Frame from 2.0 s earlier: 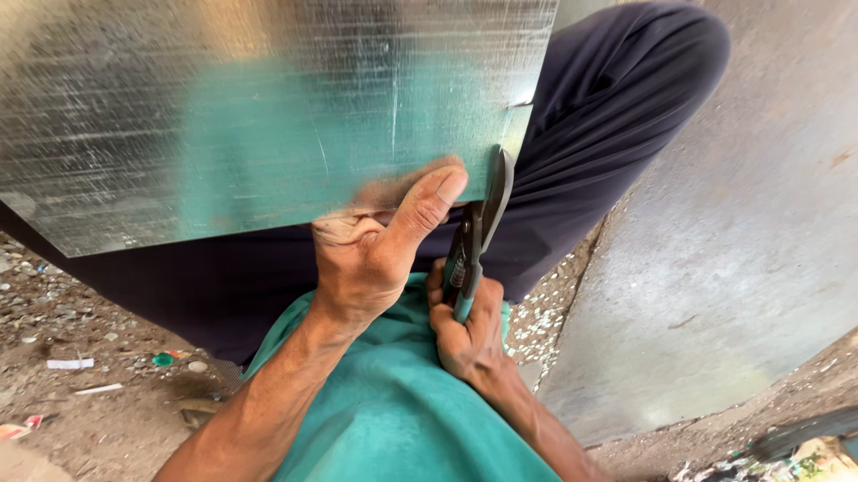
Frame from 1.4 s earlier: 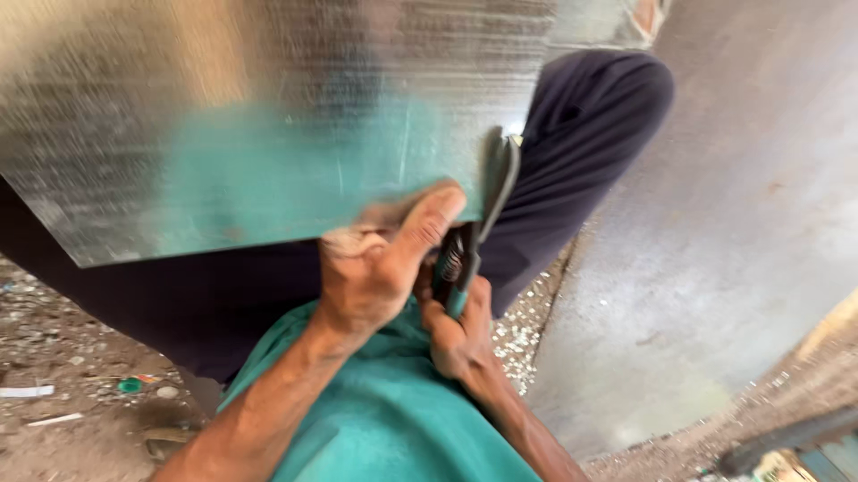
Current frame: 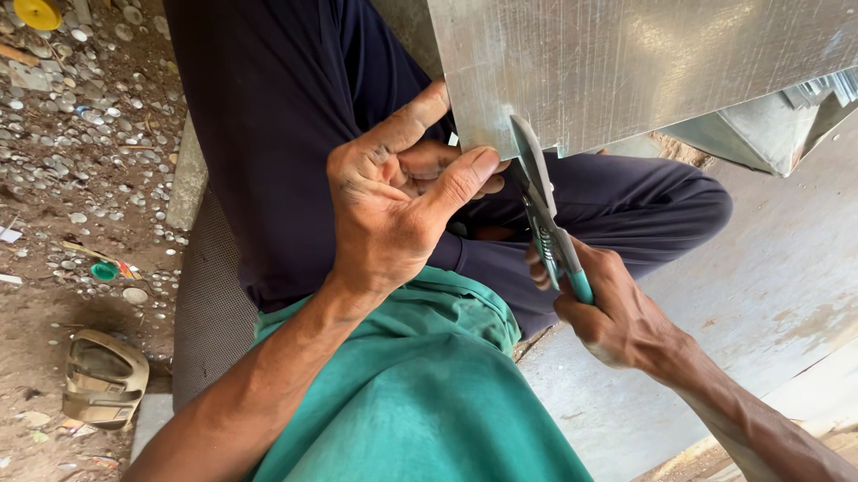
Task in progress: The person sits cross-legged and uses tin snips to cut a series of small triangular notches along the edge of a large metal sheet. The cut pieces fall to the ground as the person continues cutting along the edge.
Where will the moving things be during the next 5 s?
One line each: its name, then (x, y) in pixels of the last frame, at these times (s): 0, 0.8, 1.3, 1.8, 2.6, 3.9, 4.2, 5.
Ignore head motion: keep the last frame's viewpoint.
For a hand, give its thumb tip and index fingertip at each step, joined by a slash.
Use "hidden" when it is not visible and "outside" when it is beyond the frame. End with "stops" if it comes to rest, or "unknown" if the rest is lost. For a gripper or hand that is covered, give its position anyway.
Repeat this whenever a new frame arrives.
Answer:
teal-handled tin snips: (544, 217) (533, 238) (546, 262) (560, 280) (551, 281) (494, 269) (505, 262) (526, 267)
large galvanized metal sheet: (630, 64) (618, 102) (629, 105) (616, 100) (601, 112) (679, 198) (686, 211) outside
left hand: (480, 165)/(455, 84) (537, 182)/(520, 125) (553, 177)/(564, 106) (550, 153)/(563, 148) (627, 233)/(632, 222) (504, 195)/(510, 172) (511, 203)/(496, 157) (711, 161)/(740, 86)
right hand: (571, 308)/(538, 267) (512, 334)/(500, 275) (524, 337)/(517, 320) (514, 348)/(506, 330) (501, 343)/(507, 294) (491, 359)/(473, 307) (502, 347)/(486, 310) (496, 336)/(487, 327)

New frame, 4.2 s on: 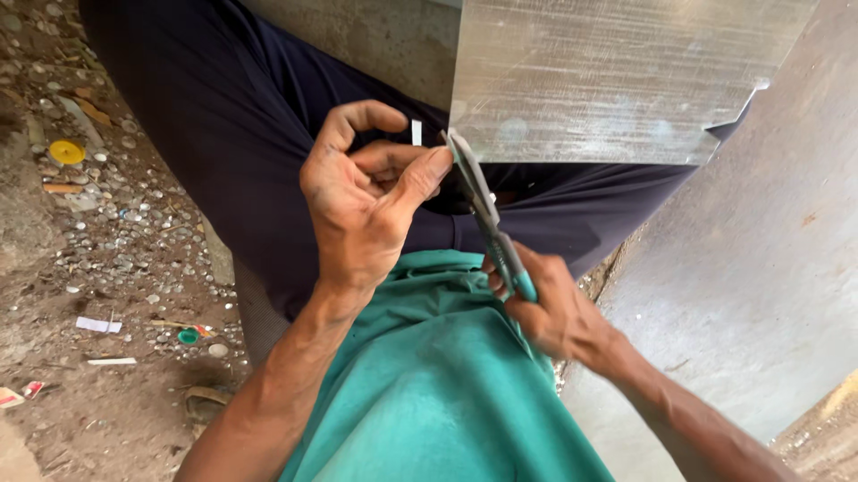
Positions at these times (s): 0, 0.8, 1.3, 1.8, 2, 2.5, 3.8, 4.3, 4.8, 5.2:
teal-handled tin snips: (488, 218) (535, 214) (547, 197) (480, 126) (482, 112) (557, 159) (511, 147) (545, 194) (587, 188) (578, 187)
large galvanized metal sheet: (617, 78) outside outside outside outside outside outside outside outside outside
left hand: (433, 159)/(401, 122) (558, 12)/outside (312, 48)/(338, 71) (326, 83)/(304, 67) (324, 65)/(274, 66) outside (415, 37)/(424, 26) outside (681, 84)/(676, 72) (655, 84)/(651, 68)
right hand: (518, 302)/(489, 272) (533, 294)/(521, 288) (570, 267)/(548, 261) (560, 202)/(523, 174) (568, 165)/(532, 149) (602, 211)/(597, 222) (539, 241)/(513, 217) (561, 281)/(528, 243) (550, 262)/(542, 227) (539, 260)/(526, 253)

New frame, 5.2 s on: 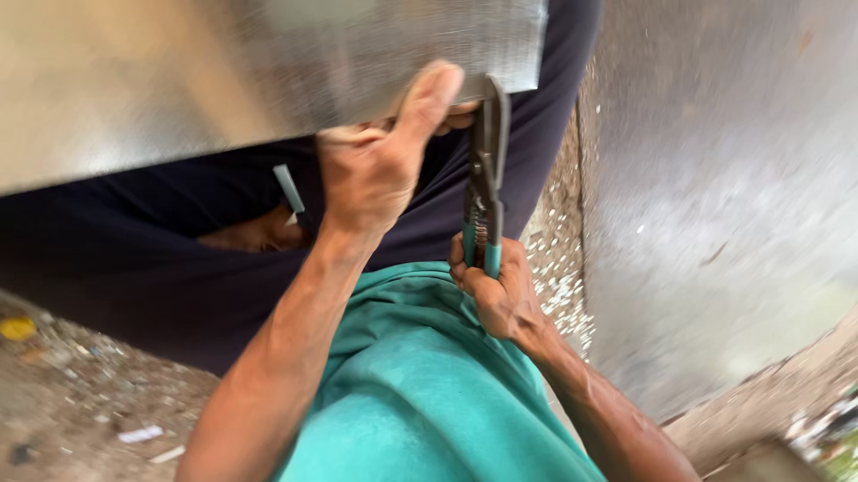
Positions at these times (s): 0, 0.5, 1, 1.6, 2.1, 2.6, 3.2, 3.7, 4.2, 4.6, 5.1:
teal-handled tin snips: (487, 181) (417, 211) (372, 205) (389, 186) (482, 178) (481, 160) (484, 192) (477, 182) (450, 177) (471, 199) (472, 164)
large galvanized metal sheet: (261, 70) (331, 29) (355, 11) (352, 15) (277, 52) (219, 9) outside outside outside outside outside
left hand: (457, 90)/(450, 71) (228, 230)/(169, 164) (241, 219)/(168, 160) (216, 232)/(186, 172) (288, 131)/(293, 125) (487, 99)/(469, 76) (434, 111)/(419, 120) (198, 141)/(213, 124) unknown
right hand: (473, 272)/(460, 269) (484, 303)/(423, 254) (441, 303)/(379, 232) (458, 255)/(441, 253) (476, 283)/(449, 236) (455, 274)/(435, 221) (514, 256)/(505, 249) (490, 261)/(477, 259) (458, 259)/(442, 254) (459, 257)/(448, 248) (457, 258)/(448, 255)

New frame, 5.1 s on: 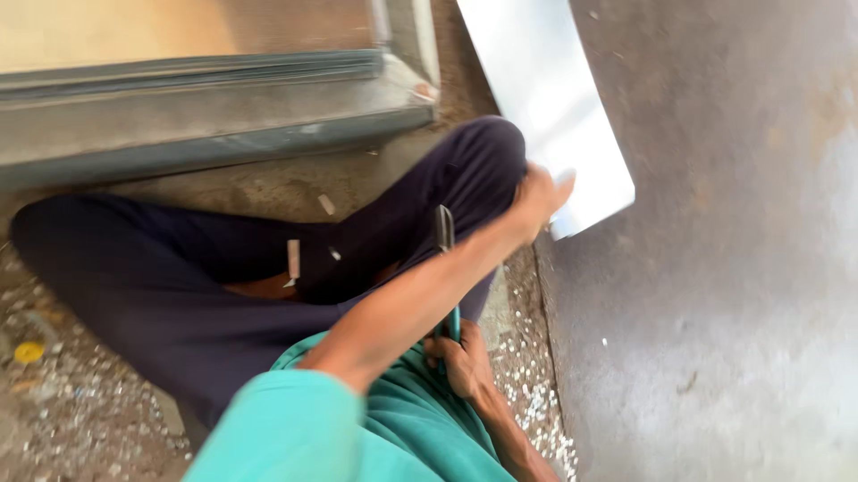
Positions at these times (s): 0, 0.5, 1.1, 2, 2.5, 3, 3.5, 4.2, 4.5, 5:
teal-handled tin snips: (448, 268) (438, 276) (340, 290) (335, 279) (393, 264) (383, 263) (385, 259) (422, 249) (407, 253) (422, 249)
large galvanized metal sheet: (550, 107) (532, 164) stops
large galvanized metal sheet: (188, 29) (138, 149) (138, 184) (160, 195) (165, 209) (211, 205) (187, 204) (134, 213) (260, 186) (271, 182)
left hand: (576, 169)/(545, 154) (165, 123)/(137, 114) (152, 268)/(165, 257) (136, 210)/(175, 260) (263, 202)/(284, 211) (310, 202)/(312, 197) (280, 190)/(288, 182) (286, 226)/(272, 212) (357, 189)/(360, 181) (377, 179)/(374, 168)
right hand: (438, 344)/(432, 342) (452, 335)/(440, 332) (382, 353)/(348, 335) (361, 330)/(357, 333) (408, 337)/(384, 307) (383, 347)/(363, 297) (394, 309)/(380, 296) (425, 328)/(409, 319) (396, 330)/(380, 301) (412, 324)/(403, 317)

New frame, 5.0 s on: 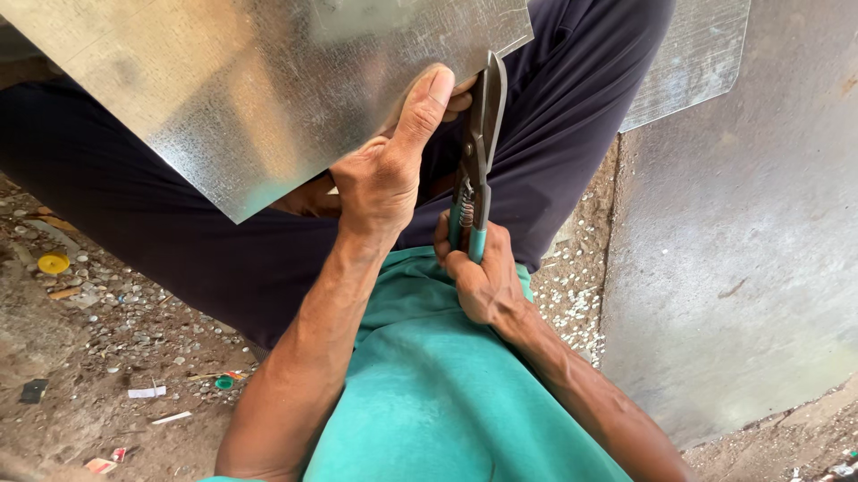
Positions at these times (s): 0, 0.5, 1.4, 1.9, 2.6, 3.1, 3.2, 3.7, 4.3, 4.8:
teal-handled tin snips: (477, 161) (431, 234) (374, 160) (478, 204) (358, 202) (421, 181) (432, 191) (477, 175) (360, 151) (368, 125)
large galvanized metal sheet: (268, 83) (80, 166) (136, 128) (204, 115) (288, 75) (178, 75) (99, 51) outside (139, 27) outside
left hand: (447, 71)/(441, 42) (100, 158)/(119, 159) (215, 236)/(182, 202) (278, 198)/(264, 184) (214, 187)/(184, 174) outside/(41, 107) outside (74, 181)/(97, 161) (176, 219)/(166, 210) (194, 206)/(171, 201)
right hand: (456, 260)/(444, 249) (498, 306)/(456, 275) (457, 209)/(453, 203) (523, 279)/(490, 244) (420, 284)/(395, 258) (475, 248)/(473, 251) (477, 249)/(470, 246) (504, 249)/(495, 250) (440, 198)/(410, 170) (453, 123)/(445, 128)

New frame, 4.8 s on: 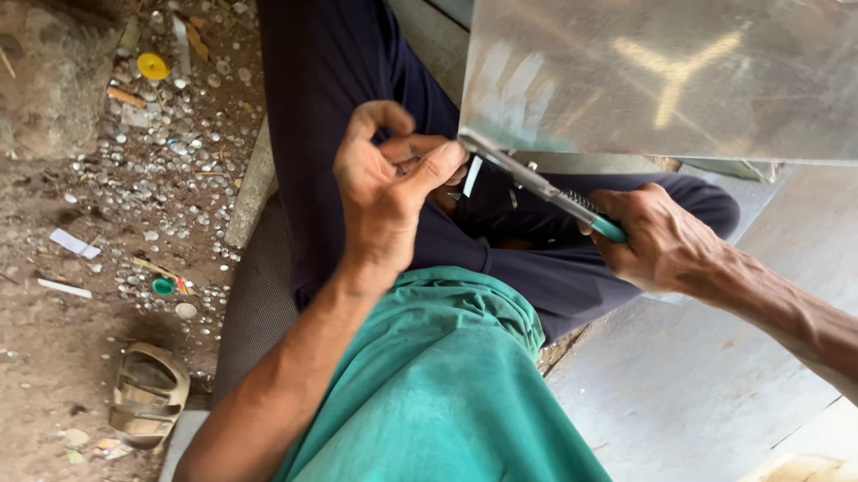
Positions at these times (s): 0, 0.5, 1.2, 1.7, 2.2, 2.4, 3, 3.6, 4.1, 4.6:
teal-handled tin snips: (539, 185) (557, 250) (553, 245) (535, 239) (528, 235) (564, 263) (584, 247) (554, 256) (534, 206) (534, 202)
large galvanized metal sheet: (664, 78) (718, 97) (673, 149) (667, 166) (631, 160) (638, 145) (607, 106) (638, 115) (642, 73) (629, 67)
left hand: (446, 149)/(410, 125) outside/(523, 4) (551, 151)/(552, 151) (583, 159)/(576, 161) (616, 90)/(597, 104) (627, 127)/(613, 135) (657, 198)/(656, 182) (681, 151)/(664, 149) (513, 136)/(508, 130) (520, 124)/(513, 120)
right hand: (615, 233)/(594, 229) (584, 314)/(579, 312) (539, 328)/(521, 287) (506, 311)/(498, 294) (510, 305)/(501, 300) (538, 330)/(533, 293) (539, 304)/(537, 270) (518, 332)/(504, 304) (542, 299)/(507, 236) (546, 286)/(523, 252)

